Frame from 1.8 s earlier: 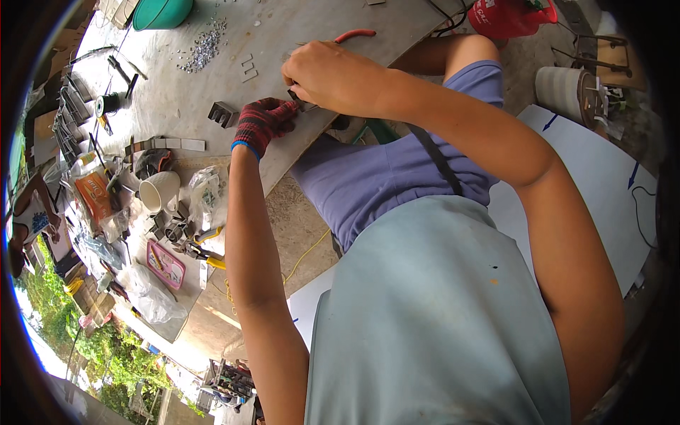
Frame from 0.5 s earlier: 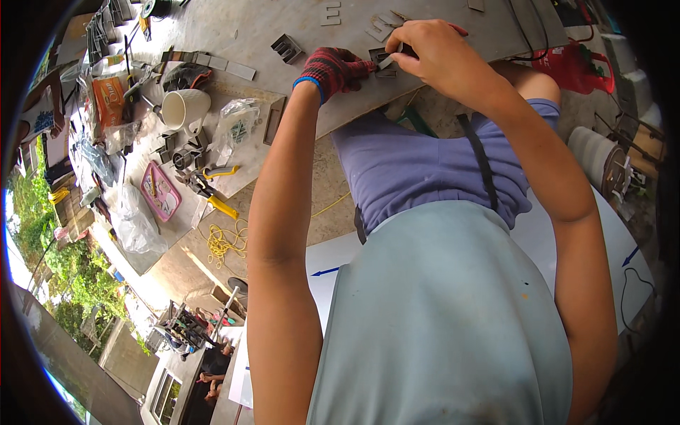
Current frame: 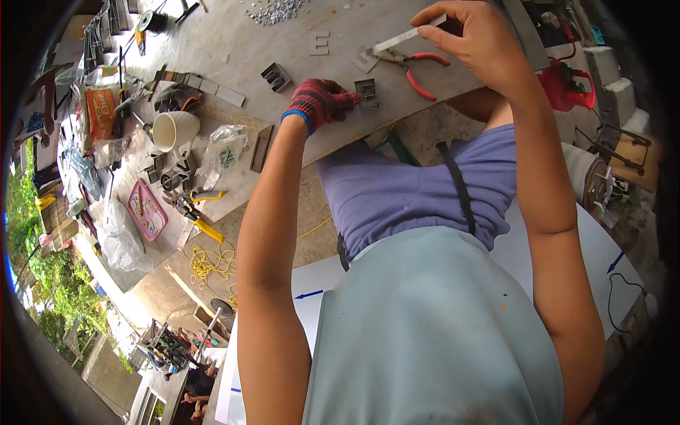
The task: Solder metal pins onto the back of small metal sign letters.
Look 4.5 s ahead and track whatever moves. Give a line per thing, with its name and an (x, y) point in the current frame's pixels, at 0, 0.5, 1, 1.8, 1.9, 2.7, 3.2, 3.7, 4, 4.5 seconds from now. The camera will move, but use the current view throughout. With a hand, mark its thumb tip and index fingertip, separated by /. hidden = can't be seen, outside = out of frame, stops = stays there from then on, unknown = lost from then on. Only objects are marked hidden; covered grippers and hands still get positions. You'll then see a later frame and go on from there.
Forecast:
metal channel letter E: (367, 93) (361, 103) (358, 107) (361, 99) stops
green-handled soldering iron: hidden outside outside (445, 102) (428, 134) (397, 149) (391, 145) stops
thin metal flux applicator strip: (409, 35) outside outside hidden hidden hidden hidden hidden hidden hidden
left hand: (357, 98)/(346, 102) (351, 105)/(344, 110) (346, 111)/(342, 116) (352, 102)/(344, 107) stops
right hand: (422, 24)/(422, 22) outside outside (467, 132)/(464, 106) (449, 166)/(450, 139) (409, 180)/(416, 160) (401, 174)/(407, 153) (399, 178)/(406, 157) stops

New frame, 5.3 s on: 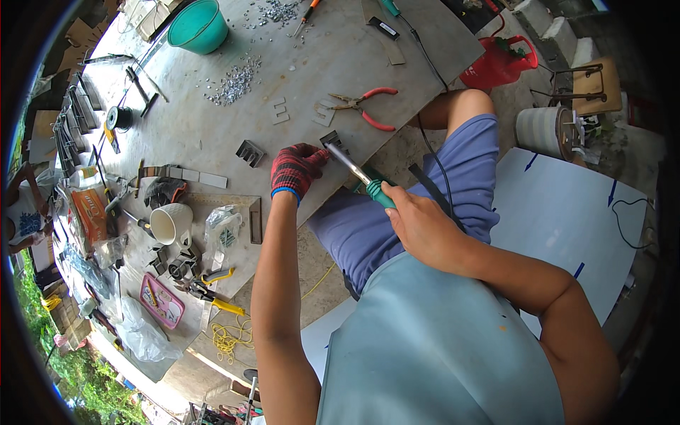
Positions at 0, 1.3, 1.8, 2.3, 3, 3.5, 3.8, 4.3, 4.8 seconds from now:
green-handled soldering iron: (372, 186) (371, 185) (372, 186) (371, 184) (395, 168) (424, 146) (436, 109) (397, 93) (375, 91)
left hand: (325, 153)/(321, 156) (323, 154)/(319, 158) (323, 154)/(319, 157) (323, 153)/(319, 157) (321, 155)/(319, 159) (318, 158)/(315, 160) (314, 159)/(311, 160) (322, 156)/(317, 153) (329, 151)/(320, 138)
right hand: (390, 213)/(388, 188) (390, 210)/(389, 187) (390, 211)/(387, 184) (389, 209)/(388, 185) (425, 196)/(415, 167) (457, 163)/(445, 142) (480, 105)/(456, 93) (433, 66)/(407, 68) (406, 51)/(378, 61)

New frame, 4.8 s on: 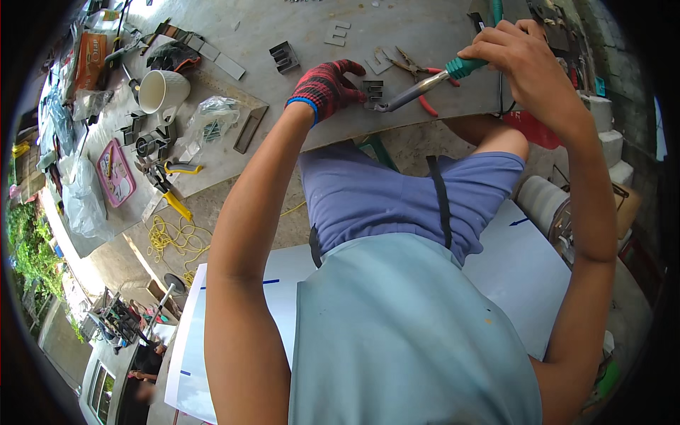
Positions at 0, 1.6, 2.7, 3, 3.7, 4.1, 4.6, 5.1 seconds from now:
green-handled soldering iron: (450, 70) (493, 102) (462, 108) (458, 106) (451, 104) (449, 102) stops
left hand: (362, 99)/(359, 82) (370, 115)/(357, 86) (360, 112)/(355, 111) (360, 114)/(356, 113) (359, 104)/(353, 106) (361, 103)/(352, 105) stops
right hand: (502, 58)/(472, 48) (516, 129)/(512, 102) (501, 129)/(482, 98) (497, 127)/(478, 96) (491, 125)/(470, 93) (489, 123)/(469, 94) (488, 118)/(467, 91) (488, 115)/(468, 91)

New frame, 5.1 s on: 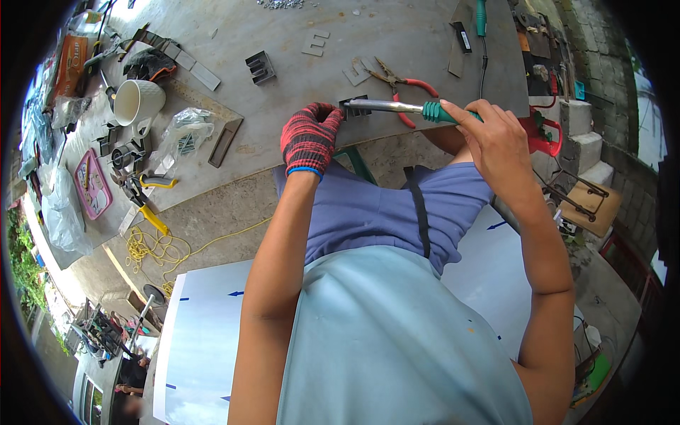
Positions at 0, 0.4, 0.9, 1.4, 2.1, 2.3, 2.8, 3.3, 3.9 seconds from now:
green-handled soldering iron: (426, 110) (424, 111) (426, 113) (426, 118) (426, 120) (425, 121) (428, 119) (428, 120) (452, 130)
right hand: (468, 129)/(448, 104) (466, 127)/(446, 104) (463, 126)/(447, 104) (459, 133)/(447, 110) (459, 136)/(445, 110) (457, 136)/(445, 112) (455, 136)/(445, 111) (458, 136)/(447, 113) (484, 147)/(474, 119)

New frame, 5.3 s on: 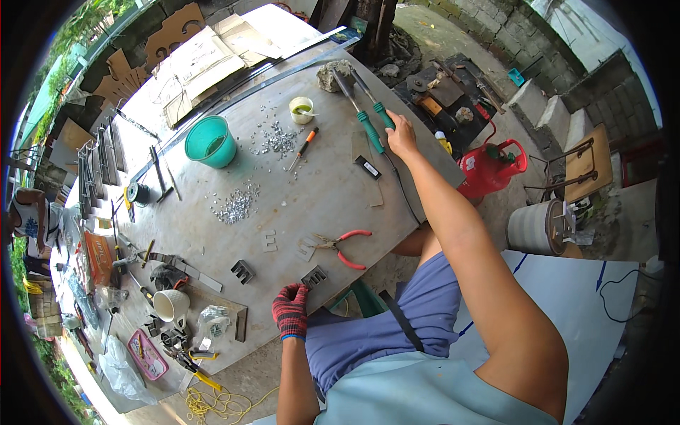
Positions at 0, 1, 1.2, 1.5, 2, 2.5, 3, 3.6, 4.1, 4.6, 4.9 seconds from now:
metal channel letter E: (313, 278) (316, 268) (316, 268) (315, 271) (321, 308) (330, 330) (332, 334) (323, 330) (334, 337) stops
green-handled soldering iron: (379, 108) (363, 197) stops
left hand: (302, 287)/(299, 288) (303, 313)/(296, 305) (303, 322)/(296, 314) (303, 321)/(298, 313) (318, 323)/(292, 297) (330, 338)/(314, 319) (333, 339)/(315, 322) (332, 340)/(309, 323) (340, 347)/(318, 327) (344, 355)/(320, 332) (345, 350)/(321, 330)
right hand: (387, 129)/(388, 110) (330, 267)/(317, 240) (328, 276)/(312, 251) (325, 275)/(309, 259) (332, 314)/(316, 300) (344, 335)/(327, 325) (344, 339)/(329, 330) (448, 326)/(458, 278) (353, 341)/(333, 327) (356, 354)/(338, 337) (358, 350)/(339, 334)

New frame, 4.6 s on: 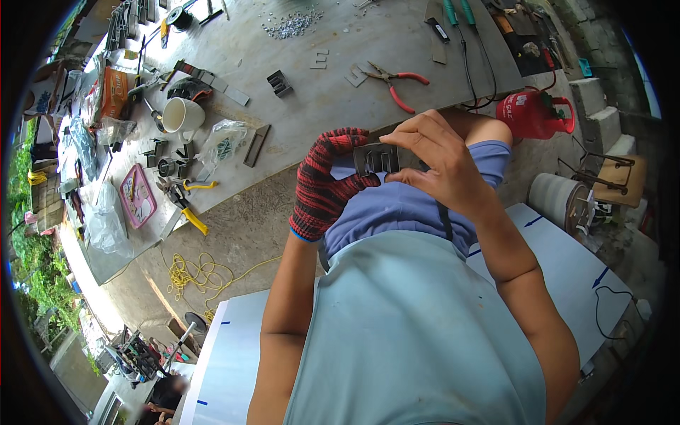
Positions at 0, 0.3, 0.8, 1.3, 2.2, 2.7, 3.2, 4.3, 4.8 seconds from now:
metal channel letter E: (376, 159) (378, 157) (391, 146) (399, 139) (395, 153) (397, 149) (396, 147) (378, 139) (373, 139)
left hand: (379, 182)/(360, 141) (380, 178)/(362, 140) (385, 182)/(361, 128) (388, 172)/(377, 138) (376, 167)/(372, 141) (381, 164)/(373, 141) (380, 160)/(370, 138) (376, 156)/(359, 130) (370, 155)/(355, 129)
right hand: (396, 181)/(388, 140) (399, 178)/(390, 137) (404, 167)/(400, 123) (413, 161)/(409, 118) (407, 177)/(412, 137) (400, 177)/(414, 137) (394, 178)/(415, 139) (402, 167)/(421, 129) (408, 158)/(422, 130)

